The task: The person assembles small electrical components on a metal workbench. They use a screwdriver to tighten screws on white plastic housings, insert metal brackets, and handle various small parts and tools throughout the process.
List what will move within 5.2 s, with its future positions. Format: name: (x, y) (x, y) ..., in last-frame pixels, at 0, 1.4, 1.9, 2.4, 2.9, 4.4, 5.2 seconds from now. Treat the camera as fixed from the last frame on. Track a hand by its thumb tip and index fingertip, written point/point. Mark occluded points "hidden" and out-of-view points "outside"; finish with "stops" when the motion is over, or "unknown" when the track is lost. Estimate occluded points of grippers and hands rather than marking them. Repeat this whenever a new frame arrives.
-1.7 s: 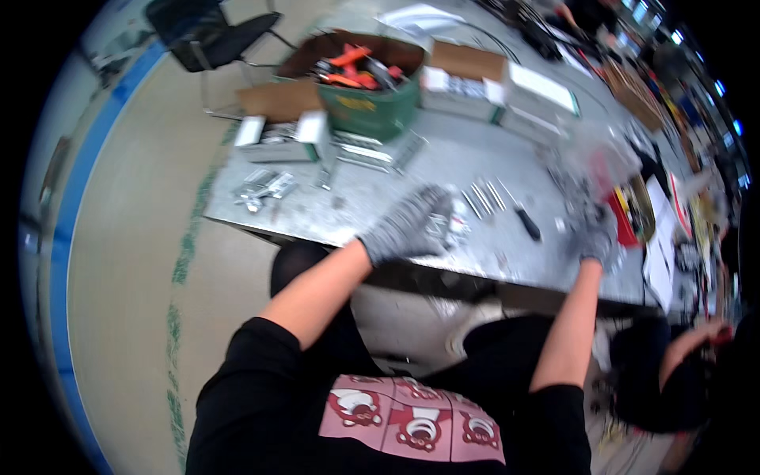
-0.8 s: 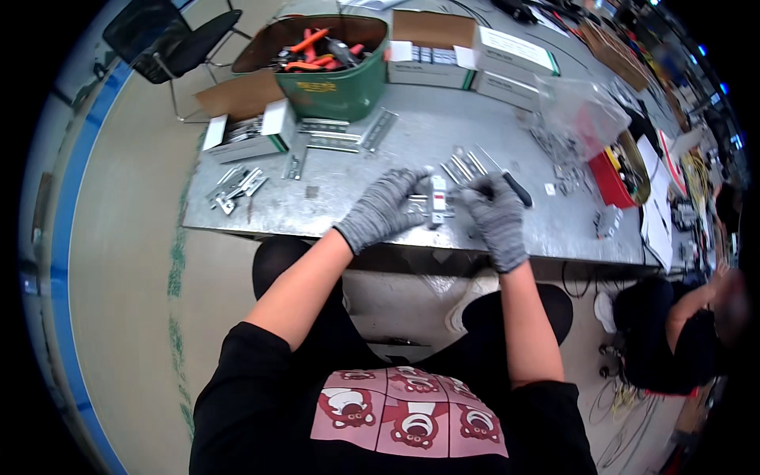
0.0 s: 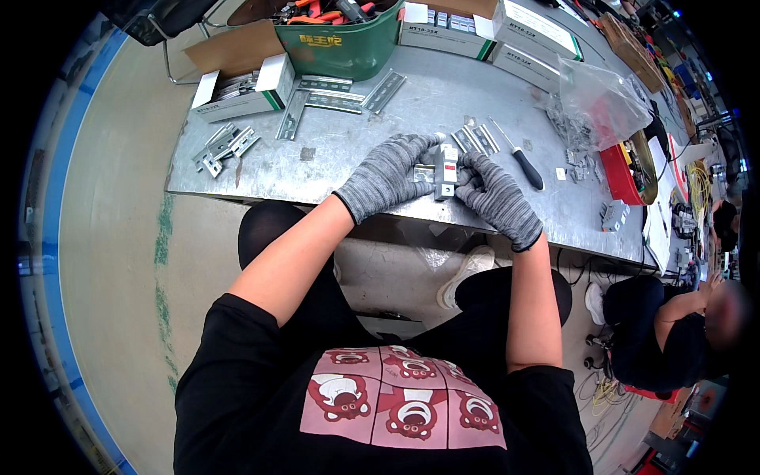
black-handled screwdriver: (524, 164) (524, 164) (524, 164) (524, 164) (524, 164) hidden (533, 134)
small grey rail end clamp: hidden hidden hidden hidden hidden (473, 162) (411, 123)
left hand: (431, 186)/(438, 136) (421, 185)/(440, 139) (426, 181)/(430, 145) (425, 177)/(423, 164) (419, 184)/(421, 167) (464, 179)/(464, 134) (413, 132)/(411, 103)
right hand: (456, 191)/(458, 165) (447, 187)/(452, 161) (450, 184)/(449, 161) (448, 184)/(453, 158) (445, 186)/(446, 162) (473, 179)/(481, 146) (541, 147)/(534, 128)

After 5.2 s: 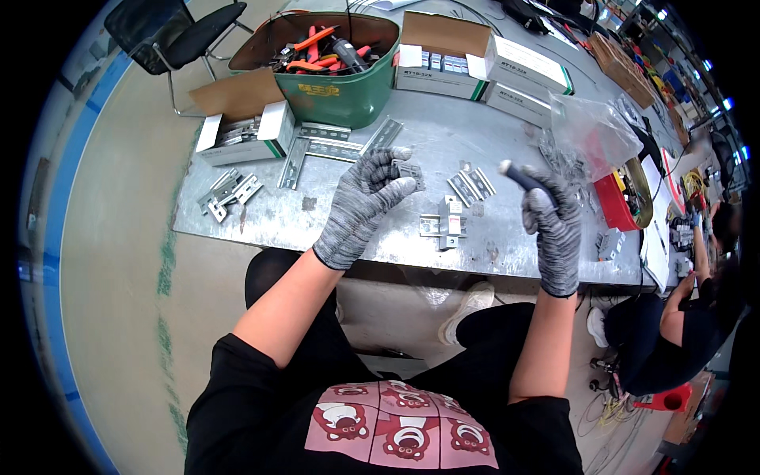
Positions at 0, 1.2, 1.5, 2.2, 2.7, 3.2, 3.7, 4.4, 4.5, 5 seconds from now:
black-handled screwdriver: (525, 182) (495, 185) (495, 179) (494, 179) (497, 180) (499, 183) (553, 251) hidden hidden hidden
small grey rail end clamp: (408, 175) (407, 176) (405, 173) (408, 174) (407, 173) (413, 180) (424, 189) (422, 184) hidden hidden
left hand: (410, 184)/(408, 154) (407, 182)/(404, 150) (408, 181)/(407, 153) (408, 180)/(407, 154) (409, 183)/(408, 157) (414, 188)/(413, 163) (423, 183)/(433, 173) (426, 200)/(428, 176) (426, 218)/(423, 188) (436, 227)/(427, 204)
right hand: (534, 193)/(527, 174) (521, 177)/(522, 145) (515, 187)/(531, 138) (532, 173)/(518, 144) (520, 183)/(522, 143) (520, 186)/(522, 151) (565, 210)/(572, 164) (459, 225)/(458, 196) (456, 217)/(453, 195) (451, 224)/(447, 204)

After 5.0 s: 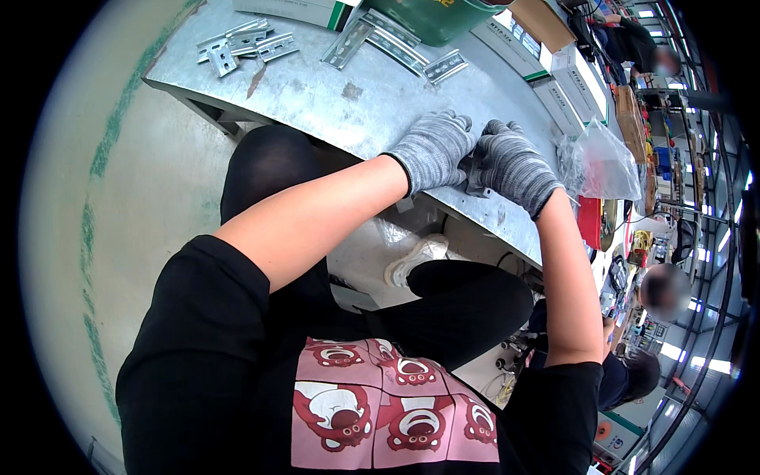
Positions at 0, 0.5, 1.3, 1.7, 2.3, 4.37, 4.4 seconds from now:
white fuse holder on short metal rail: (475, 176) (475, 177) (467, 169) (466, 189) (465, 190) (479, 136) (480, 136)
left hand: (460, 171)/(458, 146) (460, 173)/(460, 149) (449, 172)/(462, 143) (455, 187)/(450, 168) (449, 196)/(469, 173) (472, 143)/(462, 121) (470, 144)/(461, 124)
right hand: (478, 175)/(479, 155) (479, 173)/(481, 156) (470, 196)/(472, 180) (461, 200)/(478, 185) (469, 207)/(483, 187) (498, 178)/(493, 152) (501, 180)/(494, 153)

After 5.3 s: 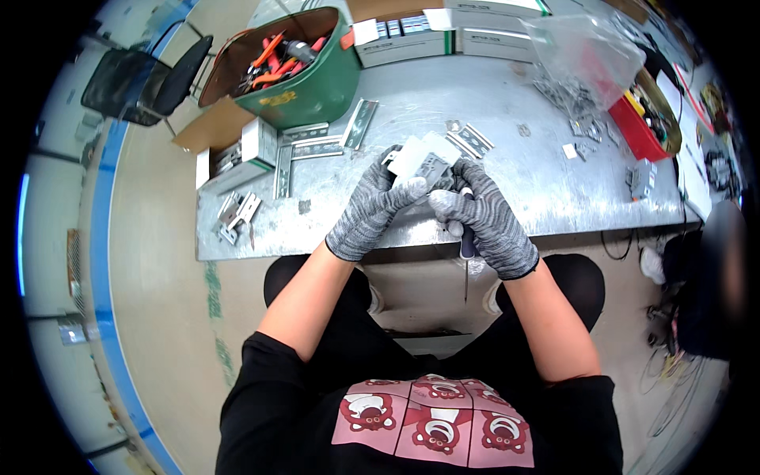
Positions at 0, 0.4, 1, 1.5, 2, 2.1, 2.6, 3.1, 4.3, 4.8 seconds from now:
white fuse holder on short metal rail: (422, 160) (417, 159) (411, 163) (405, 194) (434, 206) (436, 201) (437, 204) (440, 221) (456, 197) (457, 196)
black-handled screwdriver: (467, 241) (458, 239) (459, 231) (459, 221) (562, 202) (550, 197) (503, 145) (469, 157) (469, 182) (468, 179)
small grey rail end clamp: (432, 170) (430, 169) (419, 174) hidden hidden hidden hidden hidden (452, 205) (454, 205)
left hand: (424, 184)/(422, 155) (421, 184)/(420, 158) (413, 187)/(411, 159) (405, 215)/(403, 171) (426, 218)/(429, 191) (427, 215)/(429, 184) (425, 215)/(428, 189) (417, 225)/(427, 194) (436, 206)/(444, 167) (446, 211)/(450, 171)
right hand: (433, 194)/(435, 177) (439, 182)/(433, 181) (413, 206)/(433, 156) (416, 241)/(437, 165) (570, 195)/(568, 141) (565, 181)/(569, 142) (525, 122)/(525, 101) (488, 161)/(484, 146) (491, 186)/(463, 141) (484, 186)/(453, 133)

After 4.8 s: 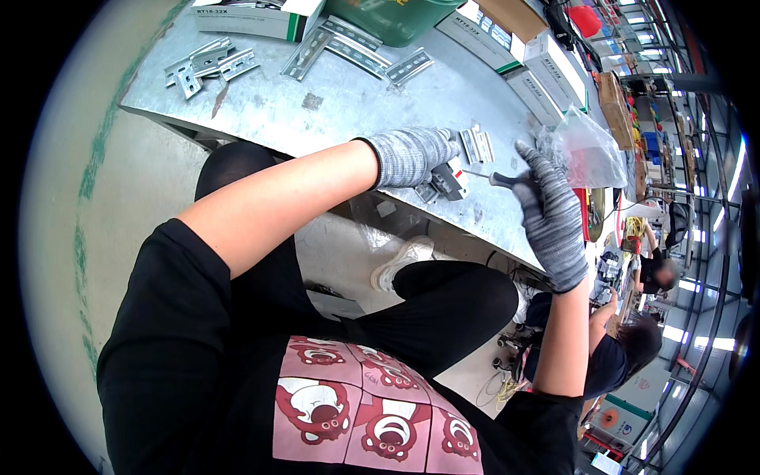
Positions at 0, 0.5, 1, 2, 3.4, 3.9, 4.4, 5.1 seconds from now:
black-handled screwdriver: (503, 180) (505, 180) (506, 180) (499, 178) (494, 174) (498, 172) (494, 174) (496, 196)
left hand: (435, 186)/(452, 157) (425, 177)/(447, 154) stops
right hand: (509, 192)/(520, 146) (512, 187)/(520, 147) (519, 180)/(524, 154) (510, 183)/(518, 140) (509, 185)/(502, 165) (505, 170)/(516, 173) (501, 174)/(509, 168) (512, 213)/(503, 198)

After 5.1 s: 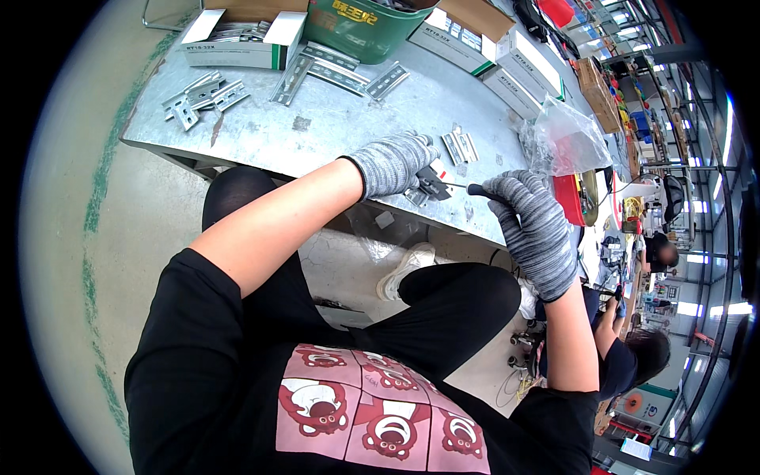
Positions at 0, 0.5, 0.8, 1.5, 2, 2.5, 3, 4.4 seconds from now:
right hand: (496, 205)/(485, 191) (500, 212)/(485, 199) (488, 202)/(478, 190) (487, 197)/(487, 167) (484, 195)/(482, 159) (488, 196)/(486, 162) (482, 193)/(482, 159) (486, 193)/(485, 169)

